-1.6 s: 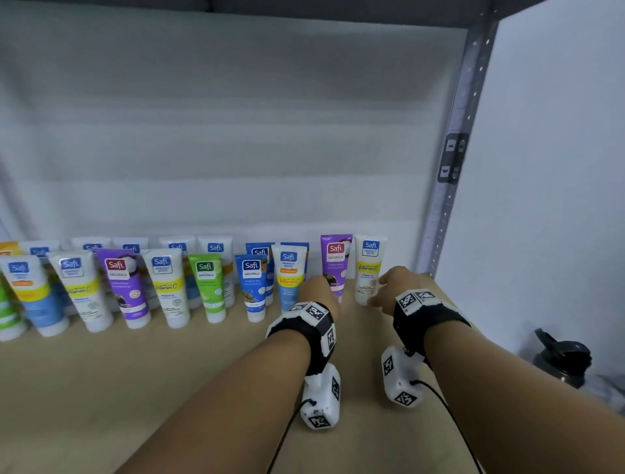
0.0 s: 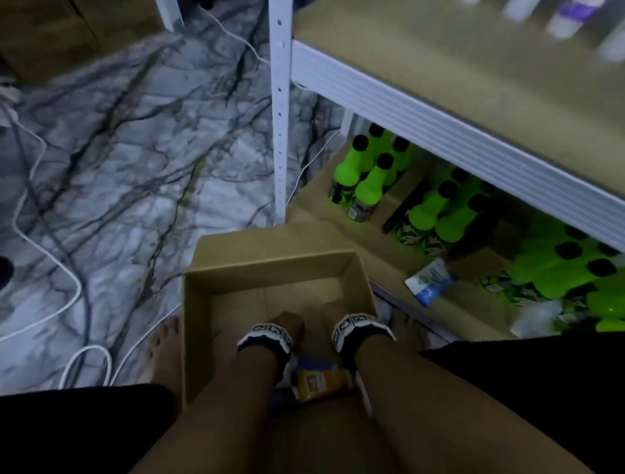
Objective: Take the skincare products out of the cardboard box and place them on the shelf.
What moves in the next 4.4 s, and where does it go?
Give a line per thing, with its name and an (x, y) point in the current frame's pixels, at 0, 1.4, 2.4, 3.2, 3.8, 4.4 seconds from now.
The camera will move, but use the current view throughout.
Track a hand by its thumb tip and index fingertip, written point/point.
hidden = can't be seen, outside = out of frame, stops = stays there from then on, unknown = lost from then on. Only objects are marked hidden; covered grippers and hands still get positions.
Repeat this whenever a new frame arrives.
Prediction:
small blue Safi tube: (314, 365) (281, 288) outside outside outside outside
purple Safi tube: hidden (320, 323) outside outside outside outside
left hand: (291, 340)/(288, 343) (266, 301)/(262, 293) (516, 43)/(504, 18) outside outside outside
right hand: (332, 328)/(333, 311) (327, 300)/(341, 293) (610, 222)/outside outside outside outside

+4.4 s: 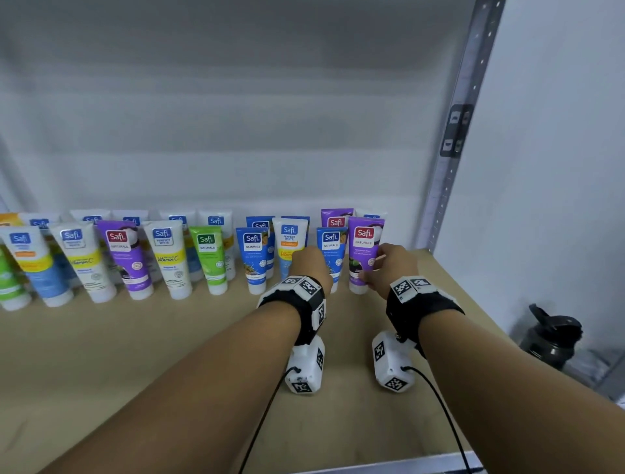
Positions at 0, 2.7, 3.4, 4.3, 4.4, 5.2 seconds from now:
white Safi tube with yellow band: hidden outside outside outside outside (394, 321)
orange Safi tube: hidden outside outside outside outside (461, 336)
left hand: (329, 271)/(317, 261) outside outside outside/(55, 444) (109, 468)/(127, 400) (401, 337)/(389, 297)
right hand: (358, 273)/(372, 258) outside outside (129, 445)/(165, 403) (197, 401)/(229, 368) (444, 297)/(463, 285)

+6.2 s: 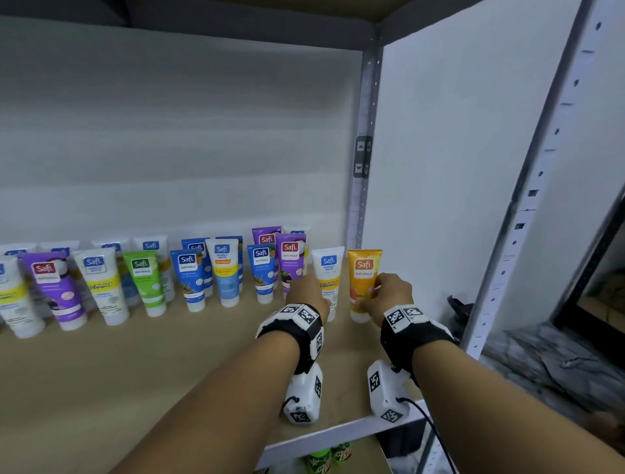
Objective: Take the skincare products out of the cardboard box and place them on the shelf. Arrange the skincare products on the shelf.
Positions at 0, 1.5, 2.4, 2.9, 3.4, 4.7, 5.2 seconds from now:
white Safi tube with yellow band: (328, 281) (338, 240) stops
orange Safi tube: (363, 283) (363, 238) stops
left hand: (329, 296)/(317, 284) (224, 366)/(218, 355) unknown
right hand: (353, 304)/(365, 291) (238, 377)/(244, 351) outside unknown

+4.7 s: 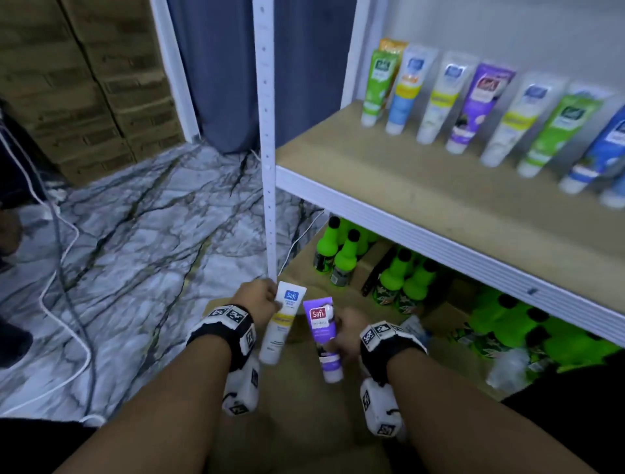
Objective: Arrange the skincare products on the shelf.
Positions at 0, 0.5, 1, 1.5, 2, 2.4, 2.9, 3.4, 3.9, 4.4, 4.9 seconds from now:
white Safi tube with yellow band: (281, 322) (409, 271) outside outside outside outside outside outside stops
purple Safi tube: (324, 338) (451, 283) outside outside outside outside outside outside outside stops
left hand: (279, 304)/(278, 298) (390, 239)/(394, 231) outside outside outside outside outside outside outside outside outside
right hand: (326, 349)/(326, 339) (453, 297)/(457, 280) outside outside outside outside outside outside outside outside outside

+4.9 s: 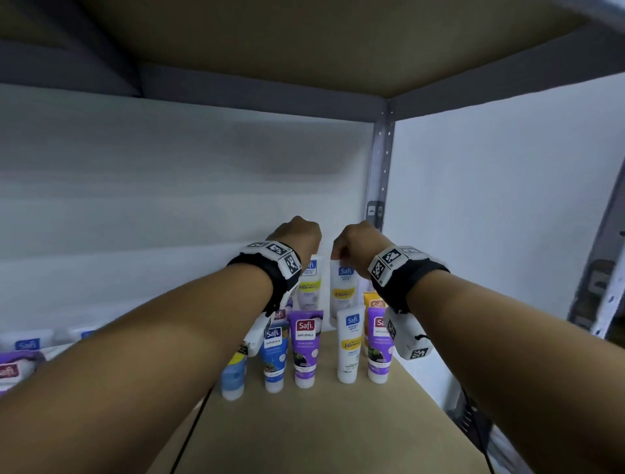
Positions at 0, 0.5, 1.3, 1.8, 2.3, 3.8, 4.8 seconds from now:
white Safi tube with yellow band: (344, 287) (303, 249) (42, 453) outside outside outside outside
white Safi tube with yellow band: (310, 283) (239, 257) outside outside outside outside outside
left hand: (295, 250)/(306, 251) (228, 197)/(251, 197) outside outside outside outside outside
right hand: (348, 259)/(334, 259) (294, 198)/(278, 194) outside outside outside outside outside

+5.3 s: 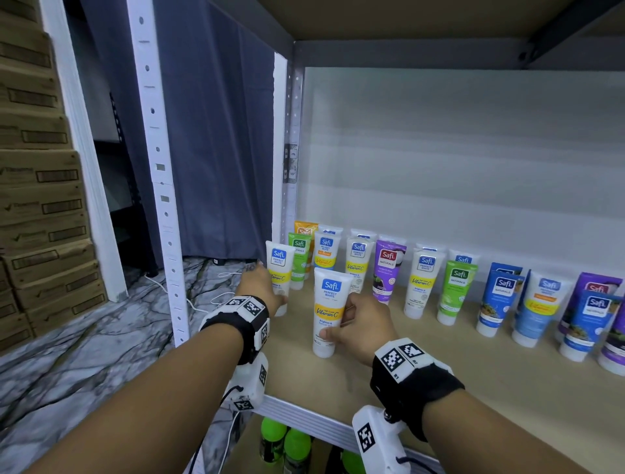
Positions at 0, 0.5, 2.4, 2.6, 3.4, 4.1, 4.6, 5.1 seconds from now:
white Safi tube with yellow band: (329, 312) hidden (345, 294) (345, 294) (345, 294) (345, 294) (345, 294) hidden
white, yellow and light blue Safi tube: (325, 250) (325, 250) (325, 250) (325, 250) (327, 267) (338, 217) (345, 207) (360, 317)
white Safi tube with yellow band: (357, 263) (357, 263) (357, 263) (357, 263) (359, 253) (362, 217) (394, 208) (413, 339)

